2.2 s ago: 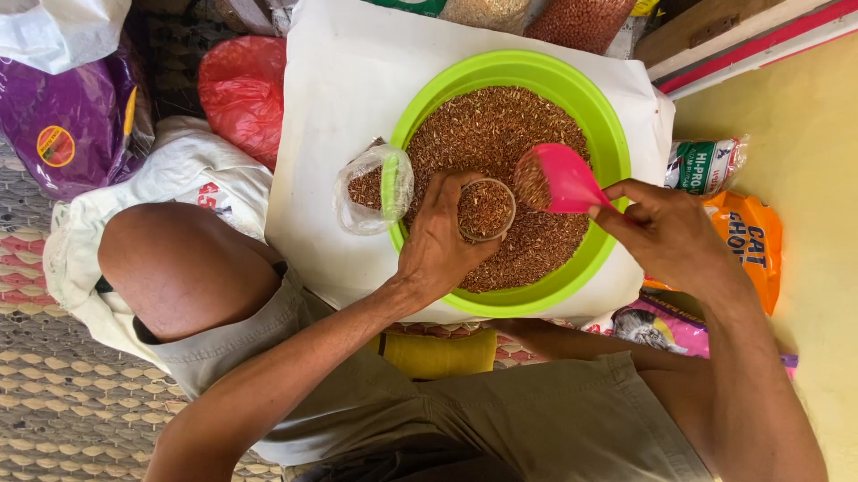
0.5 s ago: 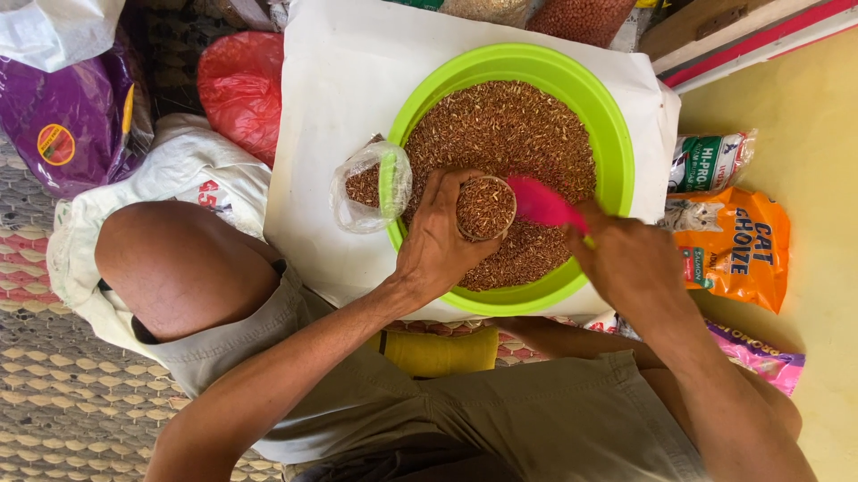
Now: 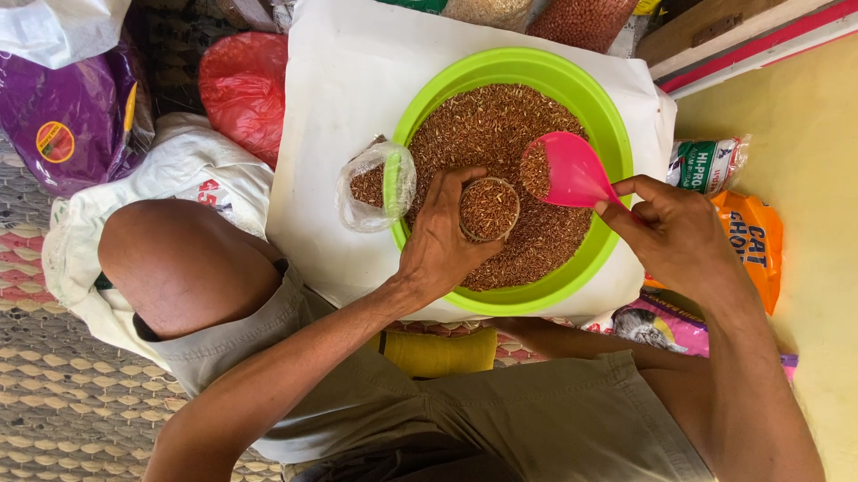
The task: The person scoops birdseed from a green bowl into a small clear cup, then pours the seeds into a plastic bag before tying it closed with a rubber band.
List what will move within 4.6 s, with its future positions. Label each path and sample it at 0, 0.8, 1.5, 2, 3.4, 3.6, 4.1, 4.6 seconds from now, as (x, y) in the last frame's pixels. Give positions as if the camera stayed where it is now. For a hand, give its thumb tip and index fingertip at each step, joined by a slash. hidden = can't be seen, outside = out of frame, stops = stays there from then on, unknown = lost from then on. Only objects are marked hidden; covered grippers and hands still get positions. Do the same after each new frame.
pink plastic scoop: (574, 177) (565, 200) (528, 219) (527, 220) (543, 193) (518, 210) (530, 203) (509, 219)
small clear plastic cup: (488, 210) (489, 211) (477, 222) (477, 224) (486, 212) (472, 215) (479, 213) (488, 216)
left hand: (494, 244)/(480, 171) (499, 243)/(474, 157) (492, 247)/(471, 156) (493, 245)/(465, 147) (499, 246)/(470, 151) stops
right hand: (605, 215)/(607, 203) (597, 233)/(612, 210) (558, 254)/(566, 234) (559, 254)/(567, 236) (572, 232)/(578, 223) (552, 246)/(545, 242) (569, 238)/(559, 233) (543, 251)/(533, 247)

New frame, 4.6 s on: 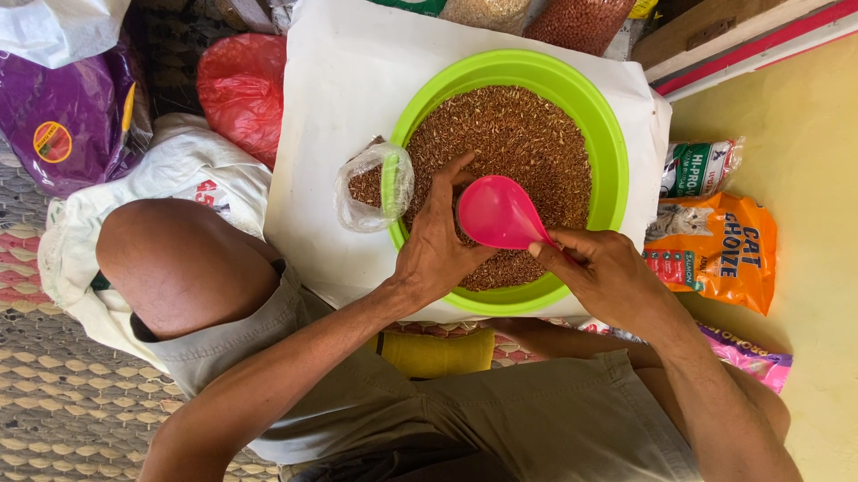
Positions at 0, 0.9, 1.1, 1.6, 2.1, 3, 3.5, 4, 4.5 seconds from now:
pink plastic scoop: (508, 218) (542, 208) (512, 197) stops
small clear plastic cup: (486, 216) (503, 220) (504, 225) (493, 206) (440, 197) (430, 195) stops
clear plastic bag of birdseed: (373, 186) (373, 186) (373, 186) (373, 186) (373, 172) (357, 174) stops
left hand: (502, 237)/(470, 152) (521, 253)/(482, 160) (524, 267)/(482, 161) (443, 172)/(412, 135) (384, 171)/(377, 163) (380, 163)/(380, 165) stops
right hand: (540, 251)/(531, 247) (540, 246)/(547, 194) (505, 270)/(516, 179) (490, 249)/(507, 174) (444, 234)/(445, 160) (435, 229)/(433, 154) stops

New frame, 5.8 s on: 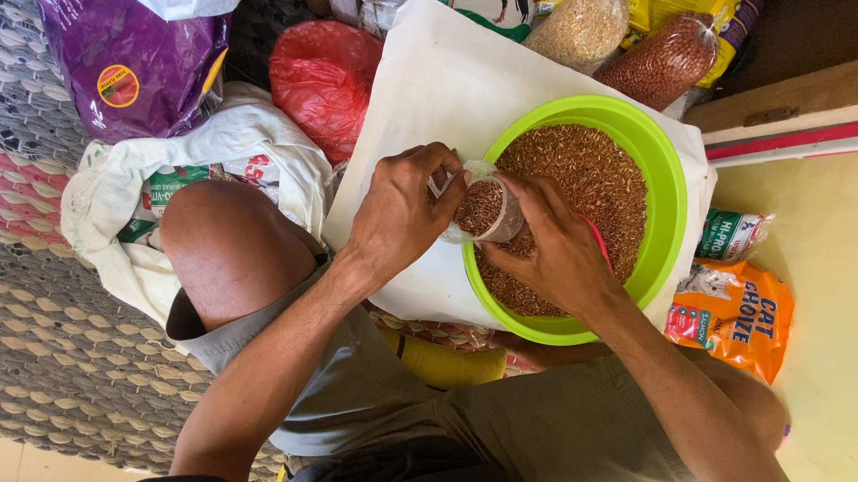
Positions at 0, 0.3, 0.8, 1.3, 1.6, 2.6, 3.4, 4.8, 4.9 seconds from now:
small clear plastic cup: (488, 209) (488, 209) (486, 208) (487, 207) (488, 205) (488, 203) (494, 204) (525, 220) (527, 235)
left hand: (457, 176)/(458, 177) (459, 177)/(458, 177) (458, 176)/(457, 177) (457, 176)/(457, 177) (459, 176)/(458, 176) (457, 175)/(458, 176) (457, 176)/(458, 177) (451, 197)/(428, 213) (448, 193)/(421, 215)
right hand: (484, 246)/(501, 172) (482, 244)/(499, 167) (487, 243)/(499, 172) (485, 242)/(500, 171) (486, 241)/(500, 171) (491, 231)/(498, 168) (491, 230)/(491, 172) (508, 257)/(542, 179) (501, 261)/(530, 171)

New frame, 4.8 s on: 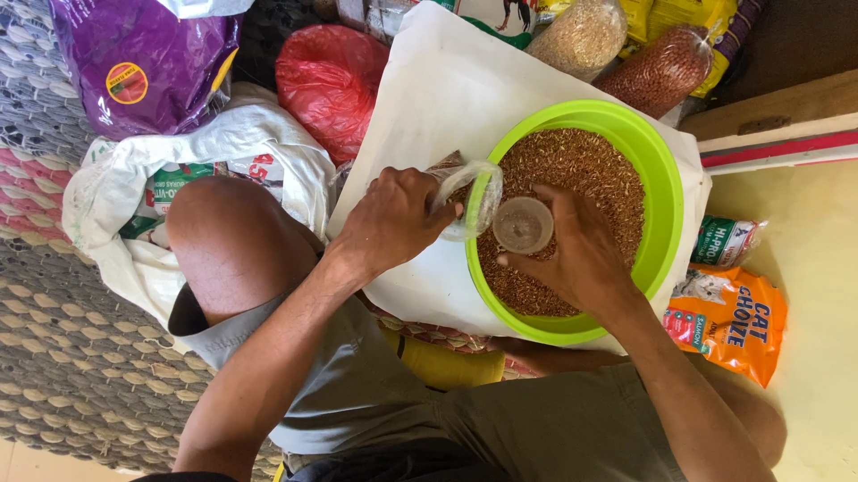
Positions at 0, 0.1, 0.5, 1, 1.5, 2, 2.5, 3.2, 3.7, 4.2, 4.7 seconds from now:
small clear plastic cup: (523, 225) (525, 240) (521, 247) stops
clear plastic bag of birdseed: (464, 198) (464, 199) (444, 196) (440, 183) (421, 167) (523, 227) (504, 225) (502, 200) (489, 202) (481, 235) (466, 266)
left hand: (451, 203)/(429, 218) (448, 199)/(422, 220) (433, 193)/(415, 206) (397, 160)/(397, 140) (442, 238)/(423, 91) (519, 226)/(538, 230) (508, 170)/(516, 216) (478, 126)/(481, 175) (470, 134)/(483, 177) (489, 180)/(498, 215) (501, 246)/(498, 280)
right hand: (506, 262)/(538, 186) (499, 266)/(527, 178) (472, 185)/(471, 177) (475, 212)/(491, 110) (466, 178)/(459, 160) (553, 115)/(559, 140) (644, 138)/(662, 101) (512, 232)/(488, 213) (478, 249)/(547, 181) (488, 287)/(506, 258) (533, 244)/(559, 239)

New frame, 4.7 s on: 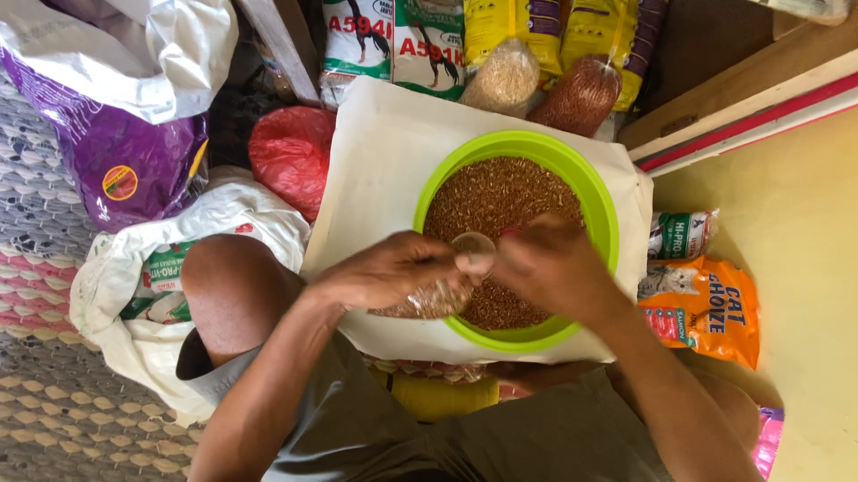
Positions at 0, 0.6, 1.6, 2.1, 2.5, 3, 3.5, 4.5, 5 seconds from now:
clear plastic bag of birdseed: (429, 291) (449, 254) (444, 253) (427, 269) (424, 259) (423, 261) (434, 254) outside outside
left hand: (454, 268)/(458, 299) (453, 231)/(456, 257) (451, 241)/(445, 260) (439, 249)/(441, 244) (432, 238)/(440, 235) (430, 237)/(437, 233) (423, 250)/(434, 243) unknown
right hand: (486, 263)/(508, 255) (518, 215)/(487, 222) (486, 263)/(471, 251) (457, 255)/(452, 246) (453, 249)/(450, 244) (442, 246)/(443, 238) (444, 243)/(452, 216) (779, 19)/outside (805, 2)/outside

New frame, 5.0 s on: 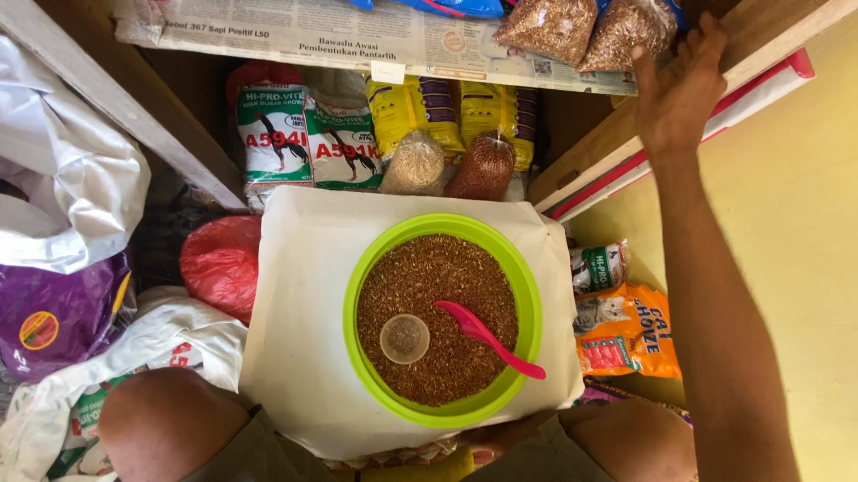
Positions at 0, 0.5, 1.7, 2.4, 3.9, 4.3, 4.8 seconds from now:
pink plastic scoop: (475, 327) (474, 327) (437, 320) (449, 319) (470, 300) (451, 316) (445, 315)
small clear plastic cup: (404, 339) (404, 339) (387, 306) (390, 308) (410, 314) stops
right hand: (636, 55)/(697, 16) (493, 360)/(512, 351) (497, 316)/(492, 330) (499, 342)/(503, 350) (525, 318)/(520, 304) (505, 334)/(505, 313) (501, 323)/(497, 300)

